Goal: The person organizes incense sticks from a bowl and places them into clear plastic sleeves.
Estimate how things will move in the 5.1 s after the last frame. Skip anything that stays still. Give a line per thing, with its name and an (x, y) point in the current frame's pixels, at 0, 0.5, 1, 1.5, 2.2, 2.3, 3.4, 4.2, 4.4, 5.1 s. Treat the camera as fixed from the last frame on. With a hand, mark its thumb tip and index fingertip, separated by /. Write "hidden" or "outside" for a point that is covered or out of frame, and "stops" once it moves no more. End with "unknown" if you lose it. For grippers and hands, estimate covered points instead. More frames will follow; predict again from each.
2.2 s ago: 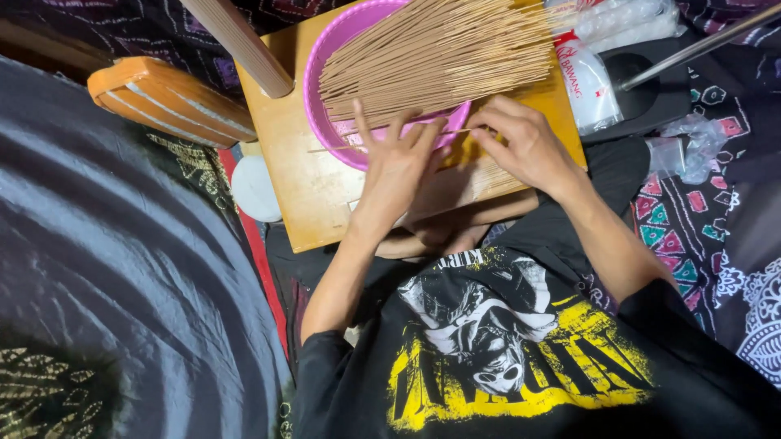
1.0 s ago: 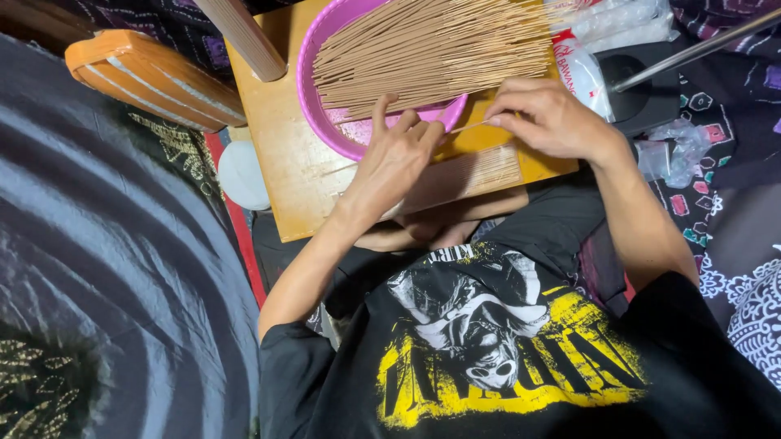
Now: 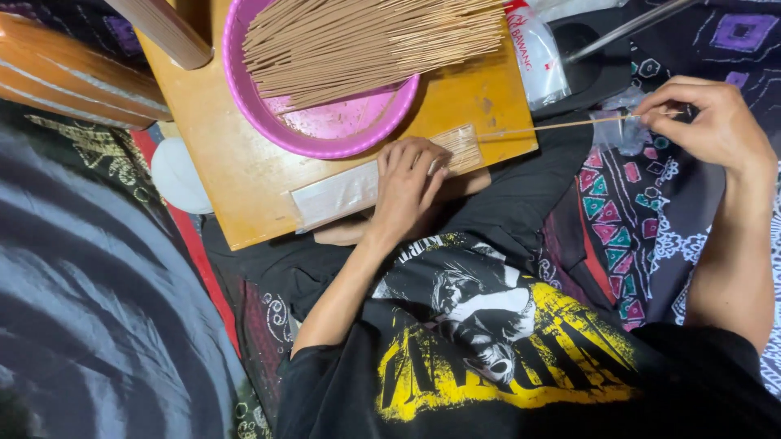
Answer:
thin tan incense stick: (537, 128) (538, 127) (487, 128) (452, 135) (410, 143) (434, 134) (393, 148) hidden hidden hidden
left hand: (447, 171)/(442, 152) (449, 175)/(439, 143) (379, 185)/(366, 162) (367, 195)/(356, 169) (373, 193)/(366, 166) (373, 193)/(366, 165) (374, 191)/(368, 164) (376, 195)/(358, 164) (391, 205)/(369, 163) (387, 215)/(367, 166)
right hand: (649, 123)/(641, 113) (642, 124)/(634, 114) (584, 116)/(578, 111) (543, 116)/(536, 109) (495, 120)/(491, 113) (514, 116)/(510, 105) (476, 128)/(472, 120) (419, 163)/(420, 154) (375, 204)/(366, 171) (391, 203)/(385, 157)

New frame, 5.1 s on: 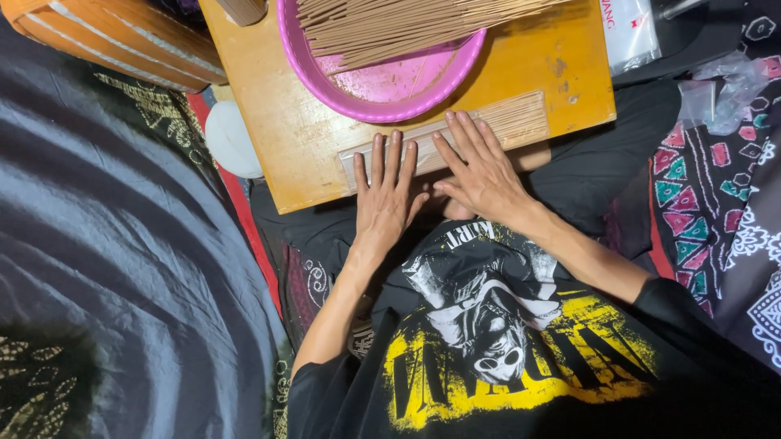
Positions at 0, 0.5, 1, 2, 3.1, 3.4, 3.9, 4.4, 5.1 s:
thin tan incense stick: hidden hidden hidden hidden hidden hidden hidden outside (398, 28)
left hand: (428, 194)/(414, 142) (399, 197)/(368, 151) (430, 204)/(418, 154) (431, 205)/(414, 154) (430, 209)/(414, 159) (426, 180)/(404, 145) (446, 118)/(432, 86) (445, 61)/(429, 29) (384, 55)/(378, 48)
right hand: (435, 182)/(434, 134) (451, 171)/(452, 123) (430, 184)/(423, 145) (441, 174)/(427, 139) (521, 105)/(509, 91) (485, 25)/(483, 22) (472, 12)/(471, 6) (462, 48)/(454, 46) (511, 82)/(499, 81)

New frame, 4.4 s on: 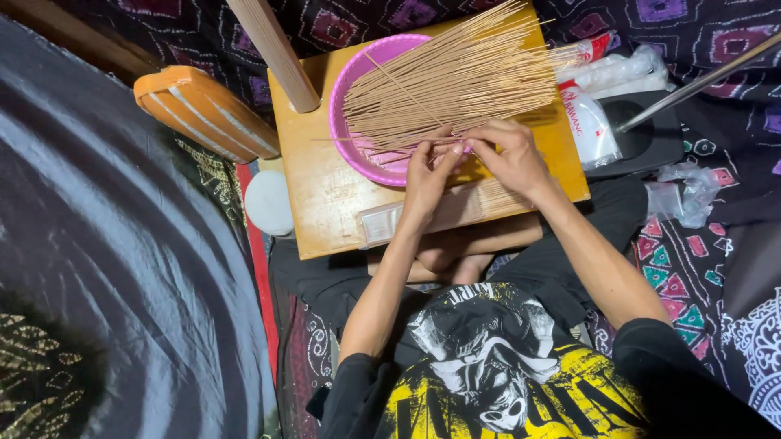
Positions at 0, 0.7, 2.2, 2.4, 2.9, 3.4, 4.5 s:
thin tan incense stick: (417, 105) (424, 125) (432, 117) (435, 137) (443, 114) (429, 115) (447, 119)
left hand: (458, 150)/(448, 128) (412, 143)/(409, 138) (440, 126)/(435, 129) (414, 97)/(408, 104) (408, 85)/(390, 66) (437, 126)/(432, 126) (456, 158)/(453, 149)
right hand: (472, 142)/(465, 140) (509, 168)/(500, 167) (461, 173)/(454, 173) (465, 188)/(459, 190) (467, 177)/(463, 170) (447, 176)/(445, 170) (451, 174)/(451, 163)

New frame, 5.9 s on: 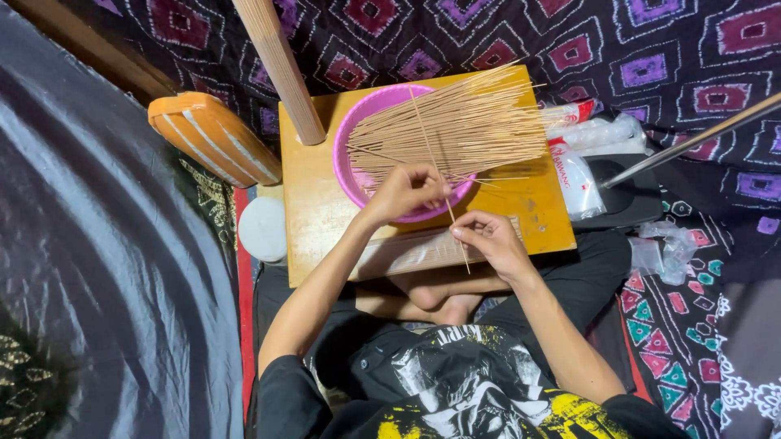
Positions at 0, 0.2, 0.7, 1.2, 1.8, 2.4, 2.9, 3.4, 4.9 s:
thin tan incense stick: (439, 179) (443, 176) (427, 201) (460, 125) (443, 153) (440, 156) (464, 178) (456, 169) (477, 171)
left hand: (445, 192)/(443, 191) (452, 205)/(450, 202) (400, 117)/(399, 117) (447, 212)/(450, 199) (452, 216)/(456, 218) (445, 218)/(455, 220) (444, 236)/(448, 226) (439, 225)/(440, 220) (438, 226)/(440, 224)
right hand: (454, 232)/(450, 227) (453, 234)/(451, 223) (447, 260)/(443, 254) (444, 198)/(445, 189) (440, 198)/(443, 193) (436, 199)/(440, 196) (485, 115)/(484, 113) (443, 193)/(441, 188) (464, 187)/(458, 179)

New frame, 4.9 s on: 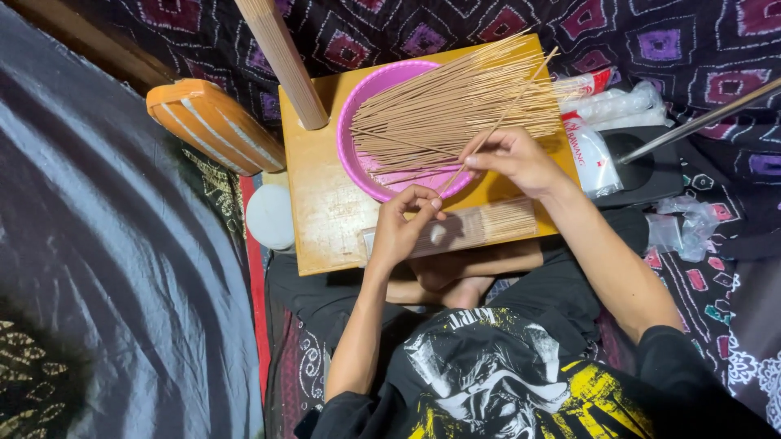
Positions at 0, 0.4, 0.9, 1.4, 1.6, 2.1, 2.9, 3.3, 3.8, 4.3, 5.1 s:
thin tan incense stick: (482, 144) (484, 144) (472, 150) (494, 151) (479, 154) (494, 168) (513, 156) (474, 158) (492, 145) (463, 145) (443, 146)
left hand: (441, 204)/(443, 202) (443, 204)/(447, 202) (397, 192)/(398, 192) (428, 175)/(425, 173) (406, 176)/(404, 173) (448, 190)/(445, 189) (444, 191)/(441, 191) (400, 187)/(399, 186) (453, 192)/(449, 190) (435, 214)/(441, 208) (441, 210)/(449, 208)
right hand: (468, 162)/(462, 153) (461, 174)/(456, 165) (531, 115)/(529, 107) (450, 171)/(451, 159) (496, 151)/(498, 139) (459, 186)/(458, 175) (458, 185)/(457, 173) (516, 150)/(515, 139) (453, 180)/(450, 170) (491, 126)/(487, 115) (434, 193)/(434, 191)

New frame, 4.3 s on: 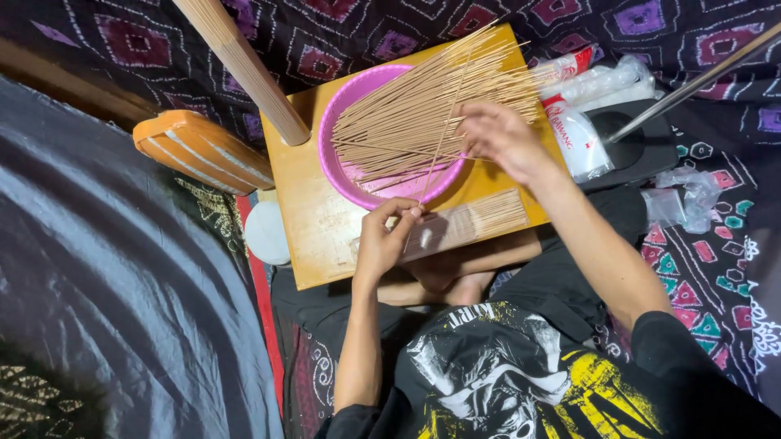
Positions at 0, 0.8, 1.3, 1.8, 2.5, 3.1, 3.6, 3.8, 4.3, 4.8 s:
thin tan incense stick: (441, 141) (420, 145) (416, 156) (425, 167) (424, 170) (451, 149) (456, 168) (460, 166) (404, 132) (438, 127)
left hand: (420, 214)/(425, 208) (425, 210)/(432, 207) (425, 210)/(433, 210) (429, 213)/(443, 215) (426, 216)/(442, 218) (416, 220)/(425, 214) (412, 218)/(421, 214) (430, 226)/(440, 222) (435, 183)/(442, 182) (455, 169)/(453, 164)
right hand: (468, 119)/(464, 107) (416, 193)/(417, 191) (442, 98)/(430, 101) outside/(474, 1) (424, 148)/(426, 147) (436, 162)/(431, 156) (470, 158)/(465, 152) (448, 188)/(443, 179) (458, 191)/(443, 190) (458, 204)/(452, 200)

